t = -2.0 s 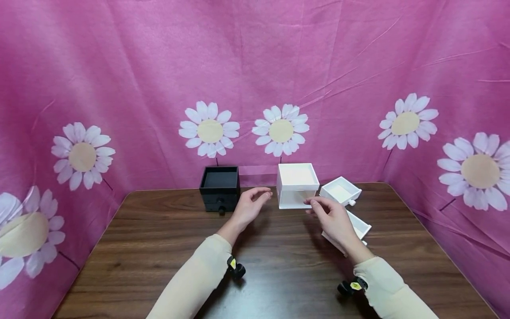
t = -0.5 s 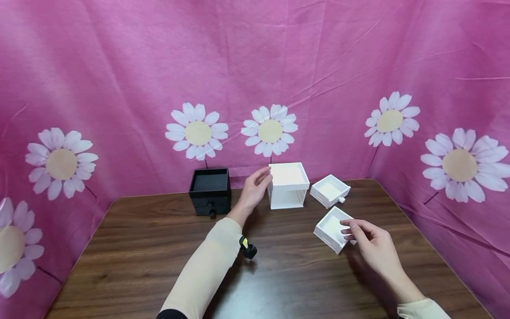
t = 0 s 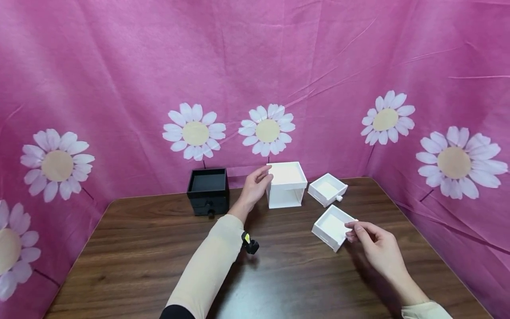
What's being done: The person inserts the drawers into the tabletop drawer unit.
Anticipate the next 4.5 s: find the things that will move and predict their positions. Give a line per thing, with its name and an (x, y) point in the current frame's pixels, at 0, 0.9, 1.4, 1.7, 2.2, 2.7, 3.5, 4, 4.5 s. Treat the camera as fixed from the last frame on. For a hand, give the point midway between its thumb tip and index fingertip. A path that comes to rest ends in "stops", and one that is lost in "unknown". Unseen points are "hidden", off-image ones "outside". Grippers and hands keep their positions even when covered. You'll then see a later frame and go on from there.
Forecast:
small white drawer with knob: (335, 228) (335, 228) (335, 228) (334, 228) (334, 228) (335, 229) (331, 228) (326, 227) (315, 225)
right hand: (360, 227) (370, 236) (363, 239) (358, 240) (356, 241) (352, 244) (347, 242) (341, 241) (330, 239)

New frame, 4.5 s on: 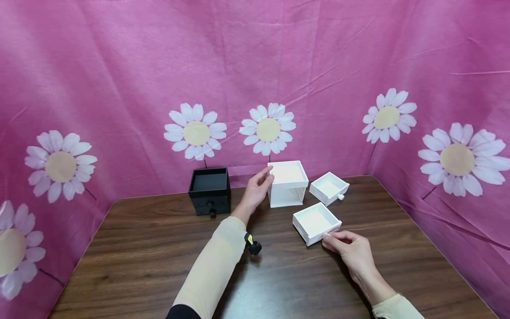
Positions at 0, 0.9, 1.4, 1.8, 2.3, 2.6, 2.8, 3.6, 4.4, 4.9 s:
small white drawer with knob: (316, 223) (300, 218) (296, 215) (295, 213) (292, 212) (292, 209) (291, 209) (290, 207) (289, 203) (288, 201)
right hand: (331, 237) (312, 232) (306, 228) (303, 226) (301, 226) (298, 223) (298, 223) (296, 221) (296, 216) (294, 211)

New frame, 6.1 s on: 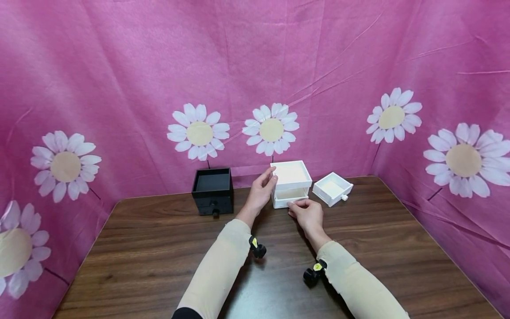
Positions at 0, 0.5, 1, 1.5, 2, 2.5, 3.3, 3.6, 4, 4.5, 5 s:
right hand: (296, 206) (295, 205) (297, 204) (303, 205) (309, 207) (311, 207) (318, 207) (320, 207) (330, 206) (341, 206) (348, 205)

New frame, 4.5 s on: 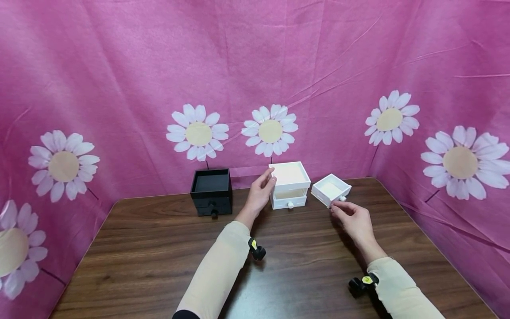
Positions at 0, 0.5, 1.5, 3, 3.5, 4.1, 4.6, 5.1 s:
right hand: (340, 207) (346, 206) (353, 202) (349, 199) (347, 199) (347, 202) stops

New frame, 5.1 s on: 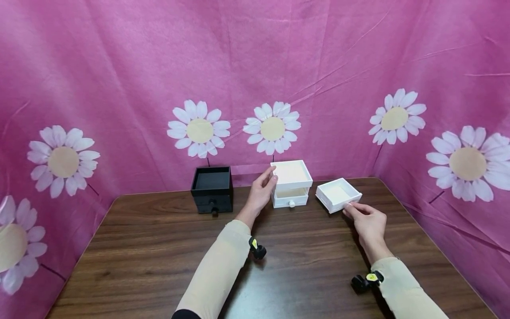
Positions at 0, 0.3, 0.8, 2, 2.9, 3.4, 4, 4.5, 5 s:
small white drawer with knob: (338, 195) (337, 197) (335, 199) (321, 206) (313, 210) (308, 209) (304, 208) (302, 205) (299, 204)
right hand: (353, 204) (353, 207) (351, 210) (337, 219) (329, 224) (325, 223) (321, 221) (317, 218) (312, 216)

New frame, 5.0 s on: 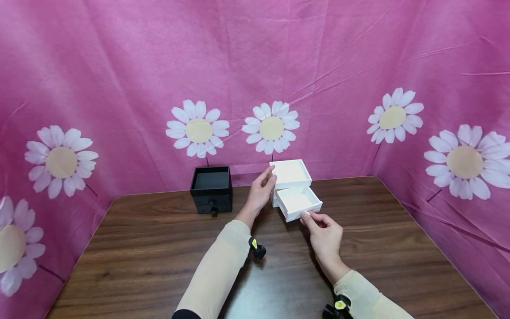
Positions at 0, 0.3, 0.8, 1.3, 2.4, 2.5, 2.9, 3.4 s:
small white drawer with knob: (298, 203) (297, 201) (296, 200) (296, 199) (294, 195) (294, 194) (293, 190) (292, 189)
right hand: (311, 215) (308, 214) (306, 213) (303, 214) (302, 205) (302, 204) (300, 200) (299, 196)

